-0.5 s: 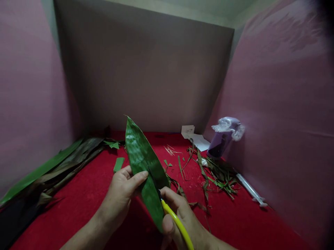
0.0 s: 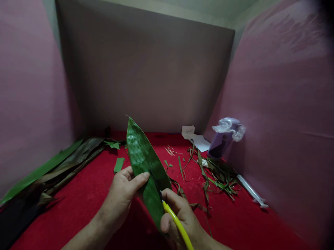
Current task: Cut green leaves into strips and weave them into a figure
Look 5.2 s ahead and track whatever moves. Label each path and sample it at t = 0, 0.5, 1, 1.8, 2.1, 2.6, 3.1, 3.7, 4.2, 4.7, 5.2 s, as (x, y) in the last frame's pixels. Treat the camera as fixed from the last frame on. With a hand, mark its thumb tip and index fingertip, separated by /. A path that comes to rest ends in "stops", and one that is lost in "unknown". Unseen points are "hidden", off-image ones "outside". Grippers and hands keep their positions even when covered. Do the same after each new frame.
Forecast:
broad pointed green leaf: (147, 169) (145, 170) (143, 170) (144, 171) (145, 172) (146, 171) (147, 172) (147, 173) (145, 175) (148, 177) (148, 177)
left hand: (152, 172)/(152, 171) (147, 167)/(147, 170) (149, 169)/(147, 170) (148, 170)/(146, 172) (150, 171)/(148, 172) (150, 171)/(150, 173) (150, 172)/(151, 172) (150, 172)/(150, 172) (147, 168)/(147, 170) (150, 172)/(150, 175) (151, 174)/(151, 175)
right hand: (158, 223)/(157, 211) (156, 223)/(156, 213) (161, 228)/(155, 215) (163, 232)/(154, 214) (161, 232)/(153, 212) (162, 227)/(153, 210) (160, 229)/(155, 213) (150, 222)/(156, 217) (154, 230)/(156, 218) (160, 234)/(156, 214) (152, 227)/(157, 214)

